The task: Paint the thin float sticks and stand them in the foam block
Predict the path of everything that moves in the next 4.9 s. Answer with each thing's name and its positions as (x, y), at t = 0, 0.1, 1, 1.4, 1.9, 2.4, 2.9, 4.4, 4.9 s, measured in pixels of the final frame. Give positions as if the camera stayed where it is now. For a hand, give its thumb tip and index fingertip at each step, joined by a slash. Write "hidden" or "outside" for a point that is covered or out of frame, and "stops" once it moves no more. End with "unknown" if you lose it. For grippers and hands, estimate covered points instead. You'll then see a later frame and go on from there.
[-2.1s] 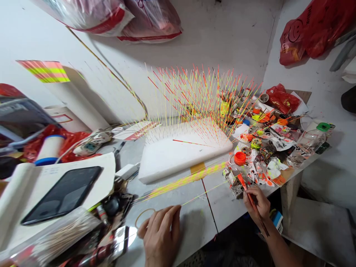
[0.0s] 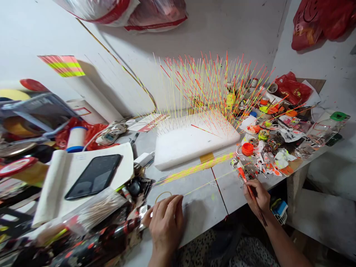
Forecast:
orange paintbrush: (252, 196) (253, 198) (245, 202) (246, 205) (245, 201) (238, 209) (237, 208) (230, 214) (229, 217)
right hand: (247, 186)/(246, 186) (247, 188)/(246, 188) (239, 191)/(237, 191) (240, 194)/(238, 194) (240, 192)/(238, 191) (233, 199)/(231, 199) (232, 197)/(228, 197) (224, 202)/(221, 202) (224, 207)/(221, 207)

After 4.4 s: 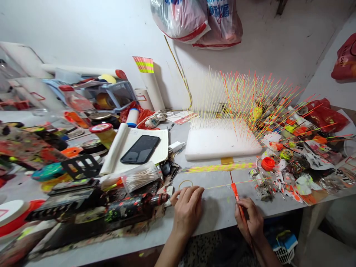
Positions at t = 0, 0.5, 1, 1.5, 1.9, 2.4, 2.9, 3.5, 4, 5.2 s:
orange paintbrush: (244, 220) (245, 222) (236, 222) (237, 221) (230, 229) (225, 226) (226, 226) (216, 231) (215, 229) (204, 233)
thin float stick: (225, 185) (225, 185) (225, 186) (225, 186) (220, 187) (217, 189) (218, 189) (216, 190) stops
left hand: (199, 192)/(204, 191) (198, 192)/(204, 190) (198, 193)/(204, 191) (198, 193)/(204, 191) (189, 195)/(196, 193) (188, 196)/(195, 194) (188, 197)/(194, 194) (187, 198)/(196, 194) (187, 198)/(195, 195) (185, 199)/(193, 196)
right hand: (240, 207)/(237, 205) (240, 211)/(238, 210) (232, 210)/(230, 209) (233, 212)/(230, 210) (226, 218)/(223, 217) (222, 213)/(218, 212) (223, 216)/(220, 214) (213, 218)/(209, 217) (212, 217)/(209, 215) (202, 221)/(197, 219)

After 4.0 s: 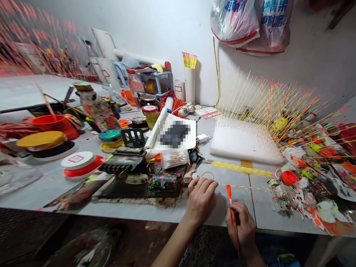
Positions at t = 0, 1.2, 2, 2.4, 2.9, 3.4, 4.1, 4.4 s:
orange paintbrush: (234, 223) (224, 224) (225, 225) (216, 226) (214, 223) (215, 223) (232, 253) outside
thin float stick: (239, 186) (238, 187) (238, 187) (232, 187) (230, 187) (231, 187) (236, 187) (241, 174)
left hand: (212, 187)/(219, 186) (210, 187)/(217, 187) (210, 187)/(217, 187) (201, 187)/(208, 185) (201, 188)/(207, 185) (201, 187)/(208, 185) (204, 183)/(208, 184) (218, 195)/(218, 193)
right hand: (232, 212)/(229, 208) (223, 213)/(219, 209) (224, 216)/(220, 212) (215, 217)/(211, 213) (213, 212)/(210, 208) (214, 213)/(210, 210) (225, 241)/(222, 242) (250, 258)/(249, 264)

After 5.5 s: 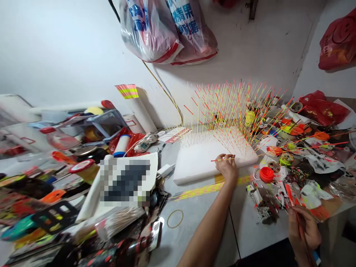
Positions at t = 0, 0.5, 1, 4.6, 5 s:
orange paintbrush: (300, 225) hidden hidden hidden (297, 213)
thin float stick: (225, 159) (226, 155) (231, 154) hidden hidden
left hand: (232, 156)/(232, 156) (232, 157)/(233, 158) (233, 158)/(234, 158) (219, 190)/(215, 184) (211, 187)/(212, 186)

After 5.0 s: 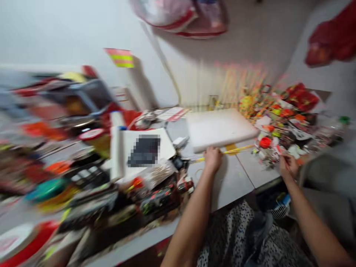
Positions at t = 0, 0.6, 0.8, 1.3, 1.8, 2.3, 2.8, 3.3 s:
orange paintbrush: (285, 163) (284, 132) (275, 131) (280, 132) (278, 138) (283, 142) (284, 144) (278, 161)
left hand: (223, 153)/(222, 154) (218, 151)/(218, 154) (216, 151)/(216, 153) (216, 151)/(216, 153) (217, 151)/(218, 153) (217, 151)/(217, 153) (216, 150)/(216, 152) (214, 150)/(213, 152)
right hand: (275, 152)/(277, 150) (274, 132)/(276, 138) (265, 134)/(269, 139) (270, 132)/(275, 139) (272, 138)/(270, 141) (278, 140)/(274, 142) (279, 143)/(275, 144) (273, 156)/(272, 153)

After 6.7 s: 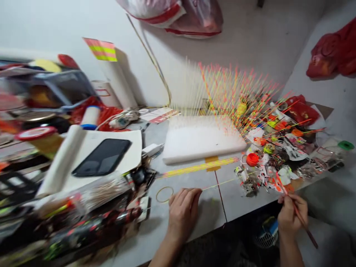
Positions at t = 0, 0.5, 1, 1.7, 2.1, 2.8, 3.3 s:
orange paintbrush: (296, 210) (270, 210) (264, 205) (263, 203) (265, 202) (270, 156) (263, 155)
right hand: (286, 196)/(287, 197) (263, 199)/(263, 198) (258, 194)/(257, 195) (257, 193)/(256, 193) (259, 192)/(258, 192) (262, 157)/(260, 158) (258, 157)/(257, 158)

